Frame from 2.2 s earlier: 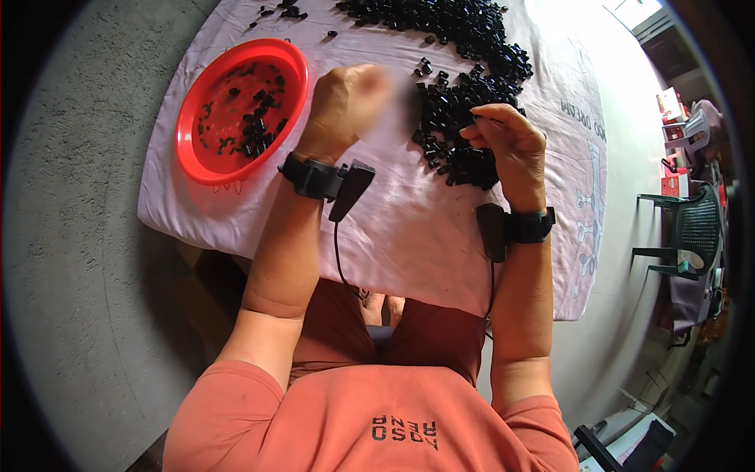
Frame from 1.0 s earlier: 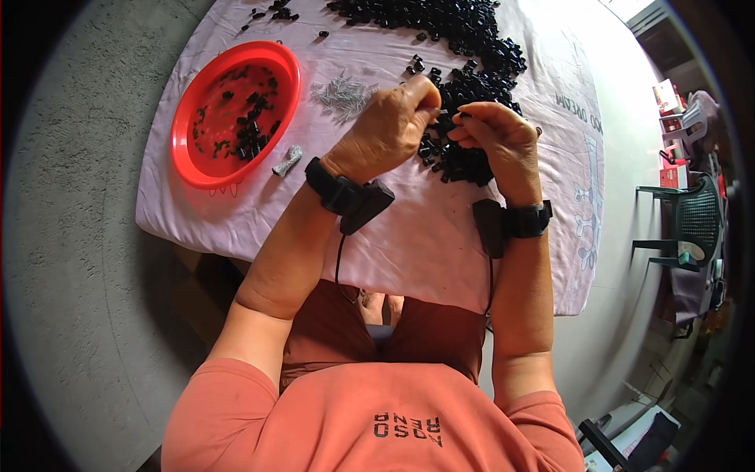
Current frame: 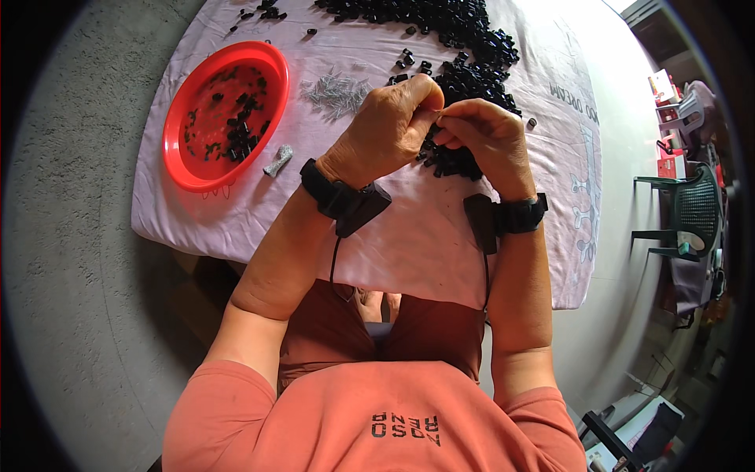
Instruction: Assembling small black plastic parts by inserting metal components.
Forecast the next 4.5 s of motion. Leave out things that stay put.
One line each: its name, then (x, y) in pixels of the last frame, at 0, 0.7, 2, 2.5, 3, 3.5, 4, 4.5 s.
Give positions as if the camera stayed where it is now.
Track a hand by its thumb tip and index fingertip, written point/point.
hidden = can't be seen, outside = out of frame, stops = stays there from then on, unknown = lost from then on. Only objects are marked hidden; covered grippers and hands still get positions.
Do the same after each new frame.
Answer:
small black plastic insert: (441, 117) (459, 105) (459, 105) (456, 106) hidden hidden hidden hidden
left hand: (434, 110)/(435, 105) (428, 112)/(430, 106) (434, 112)/(440, 108) (444, 118)/(449, 111) (438, 116)/(443, 111) (433, 103)/(440, 93) stops
right hand: (447, 121)/(441, 114) (466, 108)/(460, 102) (468, 105)/(462, 102) (465, 105)/(456, 101) (462, 105)/(454, 102) (459, 109)/(452, 106) (453, 111)/(446, 106) (456, 111)/(447, 101)

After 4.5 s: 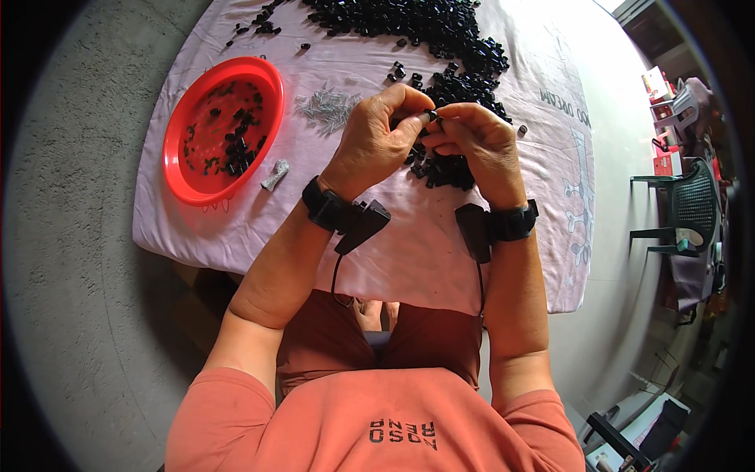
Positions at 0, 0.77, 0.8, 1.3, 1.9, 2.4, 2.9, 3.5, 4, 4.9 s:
left hand: (420, 117)/(427, 109) (422, 118)/(432, 110) (423, 117)/(432, 110) (425, 114)/(433, 108) (426, 114)/(433, 106) (424, 114)/(431, 107) (424, 116)/(434, 109) (429, 127)/(438, 104) (430, 132)/(438, 104) (433, 135)/(439, 110)

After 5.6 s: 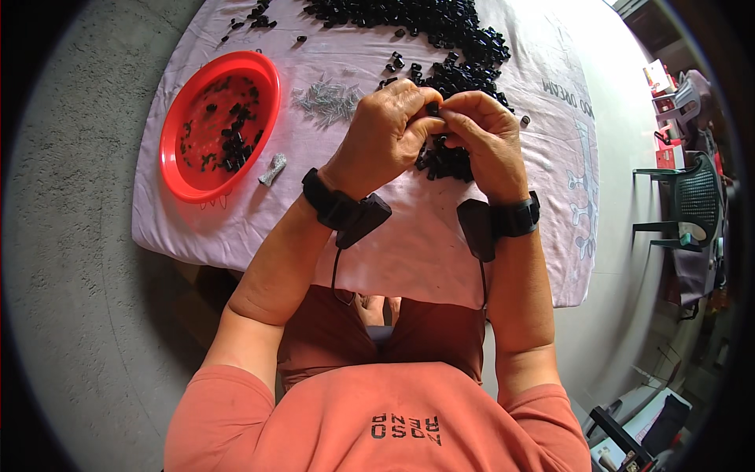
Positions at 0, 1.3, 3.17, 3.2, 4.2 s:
black plastic clip housing: (433, 109) (366, 72) hidden hidden hidden
small black plastic insert: hidden hidden (400, 113) (402, 114) (452, 99)
left hand: (435, 119)/(436, 98) (377, 81)/(369, 64) (395, 120)/(403, 108) (397, 120)/(405, 109) (393, 134)/(401, 130)
right hand: (446, 111)/(442, 104) (459, 104)/(452, 101) (452, 106)/(447, 98) (451, 107)/(445, 99) (456, 106)/(450, 89)

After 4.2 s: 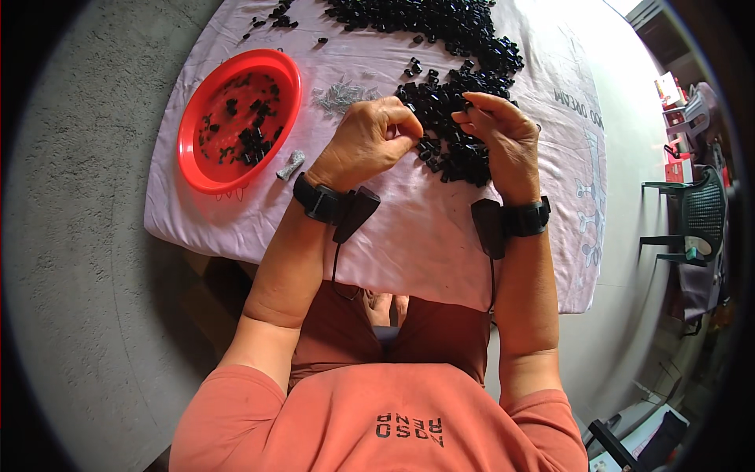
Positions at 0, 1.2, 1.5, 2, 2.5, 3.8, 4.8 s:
small black plastic insert: (467, 105) (465, 103) (465, 106) (462, 110) (447, 121) (457, 117) (456, 117)
left hand: (409, 137)/(417, 133) (384, 101)/(386, 98) (388, 112)/(393, 106) (412, 152)/(430, 144) (428, 130)/(428, 127) (349, 92)/(354, 90) (370, 104)/(368, 98)
right hand: (471, 112)/(465, 95) (470, 113)/(465, 96) (469, 113)/(464, 97) (466, 115)/(463, 101) (457, 124)/(453, 114) stops

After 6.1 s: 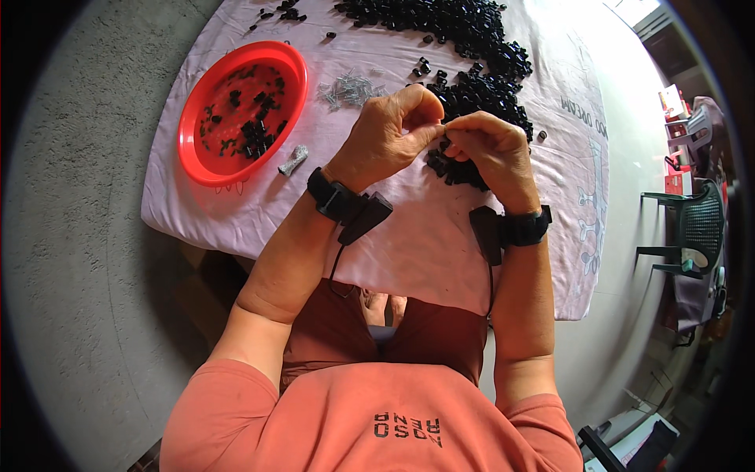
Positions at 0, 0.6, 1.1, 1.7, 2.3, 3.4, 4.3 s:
small black plastic insert: (447, 130) (454, 124) (473, 114) (457, 124) (453, 126) hidden hidden
small metal spring: (442, 125) (450, 123) (471, 111) (453, 121) (450, 125) hidden hidden
black plastic clip housing: hidden (417, 142) (417, 141) (438, 121) (445, 122) stops
left hand: (438, 129)/(437, 120) (424, 118)/(422, 117) (415, 147)/(417, 136) (432, 119)/(443, 115) (436, 117)/(446, 118) (437, 121)/(448, 118) (438, 124)/(448, 120)
right hand: (455, 136)/(447, 127) (457, 130)/(453, 126) (475, 117)/(469, 115) (461, 128)/(454, 127) (457, 131)/(452, 129) (461, 127)/(459, 122) (458, 129)/(463, 126)

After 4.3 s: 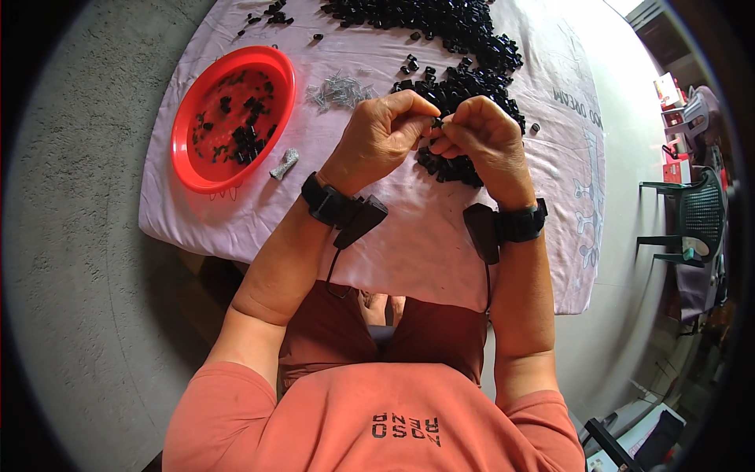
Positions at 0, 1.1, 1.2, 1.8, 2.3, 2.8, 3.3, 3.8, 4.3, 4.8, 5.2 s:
black plastic clip housing: (436, 123) (437, 118) (437, 118) (434, 118) (421, 110) (414, 106) (400, 89) hidden hidden hidden hidden
small black plastic piece: hidden hidden hidden hidden hidden hidden hidden hidden (411, 128) (438, 116) (458, 108)
left hand: (427, 121)/(437, 117) (434, 133)/(450, 110) (435, 134)/(450, 109) (436, 134)/(439, 109) (426, 123)/(430, 101) (420, 118)/(423, 99) (405, 97)/(409, 84) (400, 113)/(406, 105) (405, 131)/(409, 119) (427, 121)/(429, 114) (408, 106)/(411, 103)
right hand: (447, 125)/(452, 122) (445, 126)/(446, 118) (445, 126)/(446, 118) (449, 125)/(447, 112) (482, 104)/(480, 97) (486, 104)/(483, 99) (487, 104)/(483, 98) (481, 105)/(477, 99) (472, 109)/(468, 101) (447, 129)/(444, 114) (459, 114)/(455, 108)

